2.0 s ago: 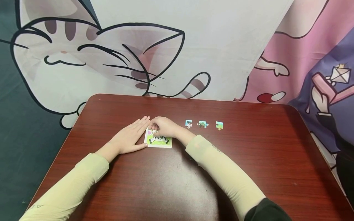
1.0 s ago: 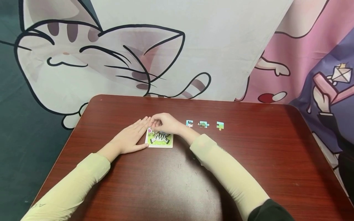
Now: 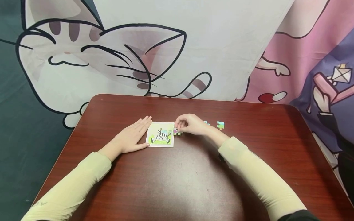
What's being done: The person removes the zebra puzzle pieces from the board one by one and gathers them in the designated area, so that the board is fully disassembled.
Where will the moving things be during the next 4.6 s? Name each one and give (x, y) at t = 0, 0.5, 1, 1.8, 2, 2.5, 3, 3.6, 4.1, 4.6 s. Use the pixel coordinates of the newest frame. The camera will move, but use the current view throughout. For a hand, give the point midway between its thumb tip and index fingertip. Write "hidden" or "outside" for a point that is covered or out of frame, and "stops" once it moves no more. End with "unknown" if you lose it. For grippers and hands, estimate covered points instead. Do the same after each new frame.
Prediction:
puzzle piece with pink patch: (177, 132) (187, 135) (190, 135) stops
right hand: (176, 130) (186, 133) (189, 133) (190, 133) (189, 133) (178, 131) (167, 130) (163, 132) stops

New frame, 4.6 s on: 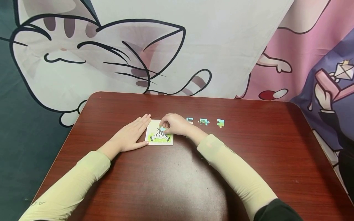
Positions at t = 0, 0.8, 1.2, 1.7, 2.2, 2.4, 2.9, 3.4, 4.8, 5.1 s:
puzzle piece with zebra stripes: (161, 131) (161, 131) (161, 130) (164, 129) (176, 125) (185, 124) (200, 129) (204, 134) stops
right hand: (161, 130) (161, 129) (160, 127) (162, 123) (177, 119) (185, 119) (201, 124) (206, 129) (204, 130) (196, 128)

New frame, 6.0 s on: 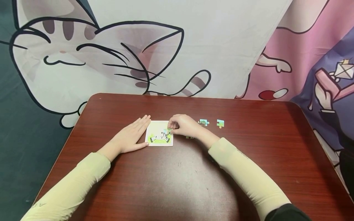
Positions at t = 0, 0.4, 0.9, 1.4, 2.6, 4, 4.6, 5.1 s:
blue and green puzzle piece with zebra tail: (167, 131) (167, 132) (168, 131) (167, 131) (166, 132) (200, 125) (216, 132) (220, 134)
right hand: (169, 131) (167, 132) (166, 132) (166, 132) (166, 133) (201, 124) (217, 131) (221, 133)

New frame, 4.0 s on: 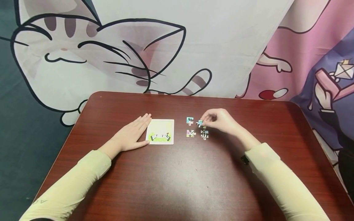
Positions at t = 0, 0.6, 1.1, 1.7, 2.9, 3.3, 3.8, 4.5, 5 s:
blue and green puzzle piece with zebra tail: (201, 123) (217, 131) (220, 133) (222, 134) hidden (223, 134) stops
right hand: (202, 123) (217, 130) (222, 132) (223, 133) (205, 131) (188, 133) (173, 134) (158, 136) (153, 136)

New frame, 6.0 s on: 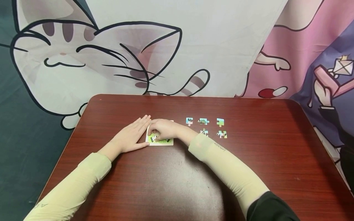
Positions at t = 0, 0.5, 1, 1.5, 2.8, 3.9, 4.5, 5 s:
green corner puzzle piece with zebra hoof: (152, 139) (153, 139) (153, 139) (158, 138) (191, 147) stops
right hand: (152, 138) (152, 138) (151, 134) (156, 133) (189, 143) (188, 144) (187, 142) (179, 137)

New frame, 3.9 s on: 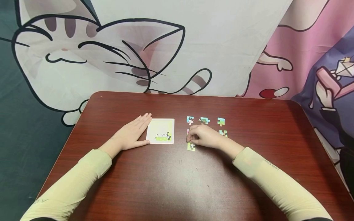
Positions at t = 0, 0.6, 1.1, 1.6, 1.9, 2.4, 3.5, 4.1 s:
right hand: (189, 143) (187, 141) (180, 136) (171, 134) (166, 134) (162, 136) stops

